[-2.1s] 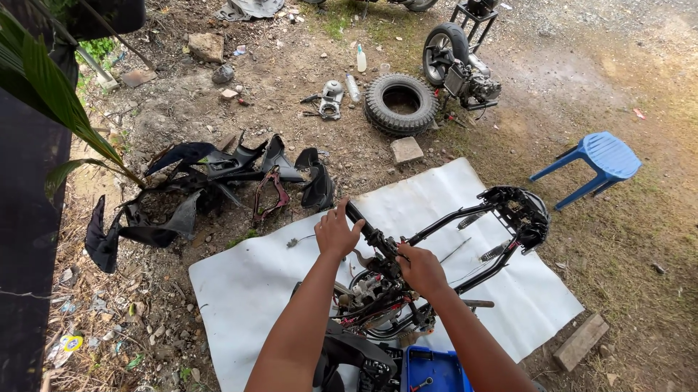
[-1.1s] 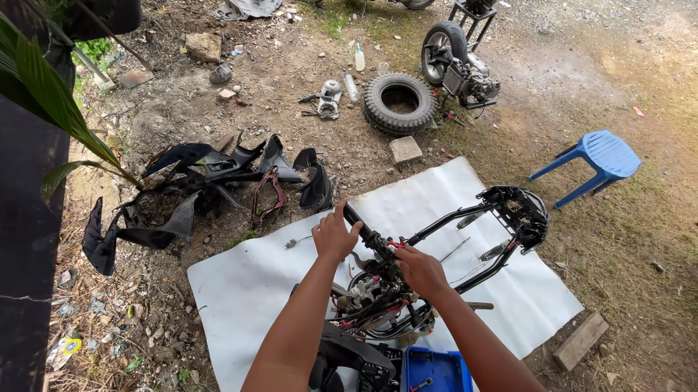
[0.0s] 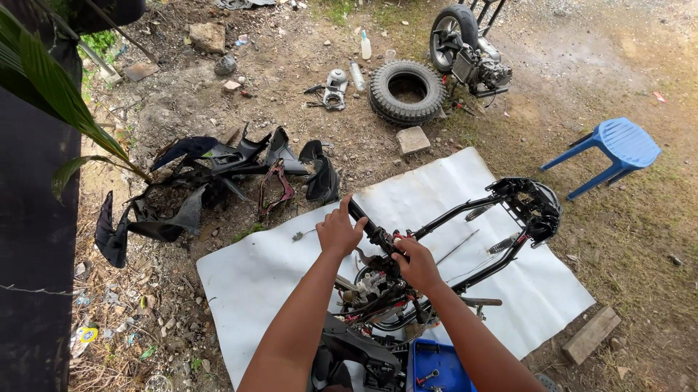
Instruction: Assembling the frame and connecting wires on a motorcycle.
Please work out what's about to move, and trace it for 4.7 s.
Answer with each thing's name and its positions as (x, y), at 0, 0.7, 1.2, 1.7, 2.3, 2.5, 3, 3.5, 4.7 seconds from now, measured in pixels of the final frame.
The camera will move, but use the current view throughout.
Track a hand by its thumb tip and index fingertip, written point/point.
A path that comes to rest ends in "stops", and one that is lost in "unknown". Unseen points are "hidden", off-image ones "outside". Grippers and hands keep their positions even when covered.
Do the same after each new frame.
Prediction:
left hand: (365, 219)/(348, 193) (364, 218)/(347, 191) (363, 218)/(347, 191) (364, 218)/(346, 190) (366, 216)/(350, 191) (367, 217)/(351, 191) (367, 216)/(351, 187) (405, 257)/(377, 225) (397, 256)/(380, 237)
right hand: (393, 255)/(395, 244) (391, 251)/(390, 244) (388, 248)/(393, 242) (388, 246)/(390, 241) (395, 238)/(391, 236) (393, 237)/(391, 235) (393, 231)/(389, 227) (390, 230)/(388, 224) (410, 266)/(394, 231)

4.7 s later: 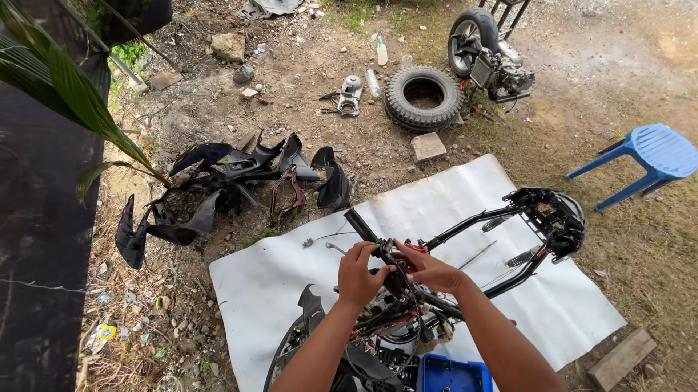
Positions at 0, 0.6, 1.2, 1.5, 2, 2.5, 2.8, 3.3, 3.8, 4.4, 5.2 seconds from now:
black motorcycle handlebar: (407, 283) (405, 275) (403, 274) (402, 274) (401, 276) (403, 281) (406, 287) (407, 297) (407, 289) (438, 307) (438, 307)
left hand: (393, 268)/(376, 248) (391, 265)/(376, 245) (388, 257)/(374, 248) (386, 255)/(375, 251) (382, 255)/(374, 253) (382, 255)/(377, 245) (386, 257)/(378, 248) (388, 257)/(380, 249) (376, 257)/(380, 240) (338, 302)/(336, 283) outside
right hand: (407, 279)/(394, 242) (403, 272)/(395, 241) (392, 258)/(391, 243) (391, 258)/(390, 244) (386, 259)/(385, 244) (388, 258)/(386, 246) (390, 260)/(380, 238) (391, 258)/(383, 239) (393, 248)/(386, 231) (416, 276)/(418, 265) (416, 346)/(411, 335)

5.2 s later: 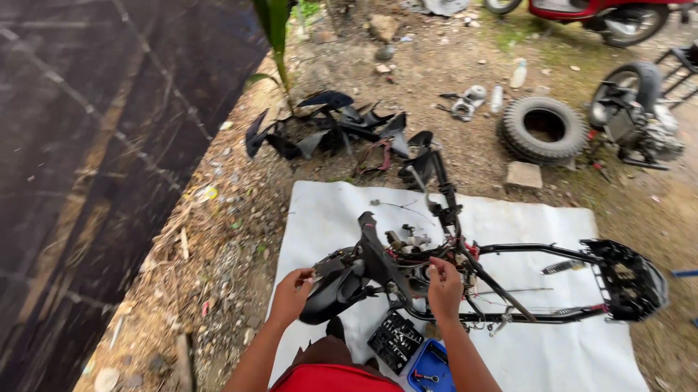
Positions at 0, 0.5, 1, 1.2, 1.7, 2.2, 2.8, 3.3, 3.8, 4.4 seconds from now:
black motorcycle handlebar: (459, 242) (459, 242) (459, 242) (459, 242) (459, 242) (459, 242) (483, 244) (487, 250) (485, 248) (554, 292)
black rubber handlebar grip: (440, 168) (440, 168) (440, 168) (440, 168) (440, 168) (440, 168) (467, 164) (461, 174) (469, 169) (517, 198)
left hand: (310, 280)/(311, 270) (269, 294)/(271, 284) (202, 254)/(208, 247) (192, 236)/(199, 229) (244, 186)/(253, 182) (312, 128)/(320, 129) (354, 158)/(358, 161) (444, 152)/(448, 159) (495, 205)/(499, 214) (535, 231)/(536, 239)
right hand: (433, 266)/(433, 260) (392, 268)/(391, 261) (373, 234)/(374, 229) (389, 214)/(390, 210) (388, 194)/(389, 191) (454, 181)/(452, 181) (475, 194)/(472, 195) (468, 211)/(461, 208) (477, 211)/(471, 208) (512, 230)/(495, 224)

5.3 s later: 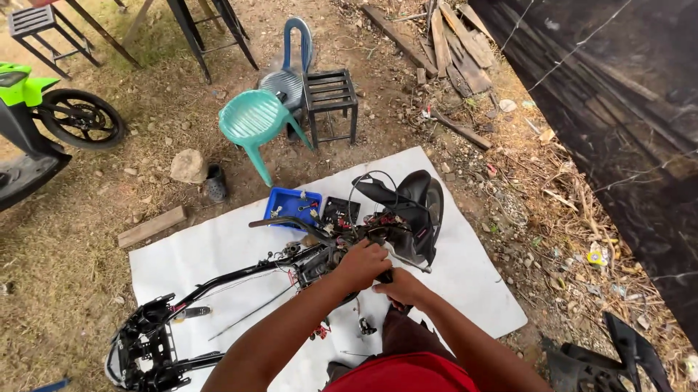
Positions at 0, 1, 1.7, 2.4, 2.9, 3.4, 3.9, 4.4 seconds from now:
black motorcycle handlebar: (330, 242) (322, 232) (323, 235) (323, 227) (324, 229) (325, 228) (328, 220) (328, 222)
black rubber handlebar grip: (386, 279) (383, 281) (389, 279) (389, 274) (389, 276) (394, 273) (392, 263) (393, 270)
left hand: (372, 278)/(382, 269) (361, 281)/(375, 262) (364, 273)/(374, 259) (363, 267)/(375, 253) (364, 266)/(376, 253) (369, 257)/(379, 248) stops
right hand: (375, 291)/(384, 294) (379, 278)/(384, 274) (374, 281)/(382, 280) (384, 271)/(388, 266) (381, 282)/(382, 276) (379, 277)/(385, 275) (366, 263)/(383, 268) (374, 271)/(379, 270)

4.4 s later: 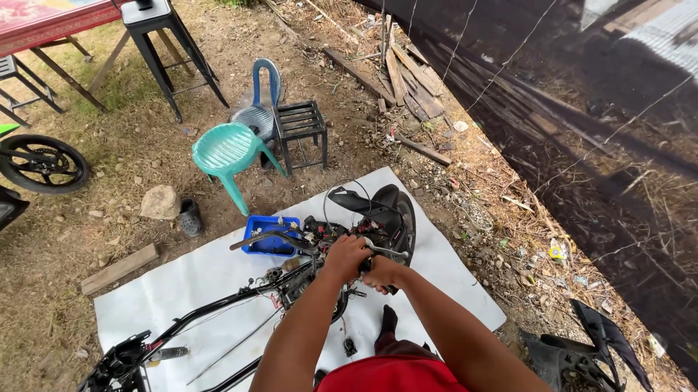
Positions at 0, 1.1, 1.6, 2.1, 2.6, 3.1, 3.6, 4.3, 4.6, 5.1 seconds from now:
right hand: (364, 283)/(368, 281) (359, 289)/(369, 285) (375, 289)/(380, 282) (365, 296)/(374, 292) (373, 291)/(383, 289) (380, 282)/(379, 275) (369, 295)/(376, 288) (378, 278)/(381, 274) (376, 283)/(377, 277) (366, 284)/(376, 279)

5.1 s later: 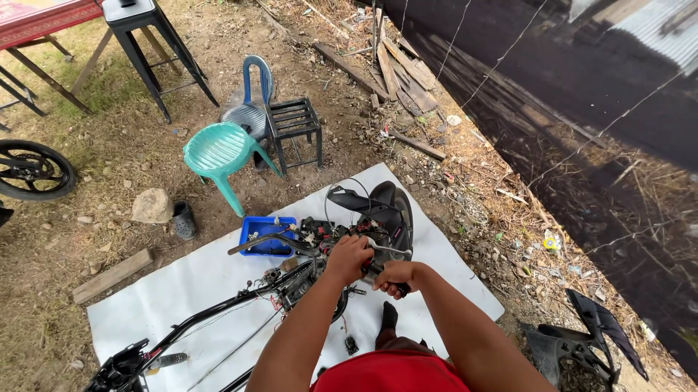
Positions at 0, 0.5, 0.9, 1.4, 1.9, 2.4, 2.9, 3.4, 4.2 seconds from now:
right hand: (373, 288)/(383, 282) (377, 281)/(382, 273) (381, 284)/(379, 278) (374, 291)/(379, 284) (391, 285)/(391, 282) (384, 291)/(386, 274) (387, 278)/(389, 271) (371, 281)/(377, 280) (380, 275)/(383, 270)

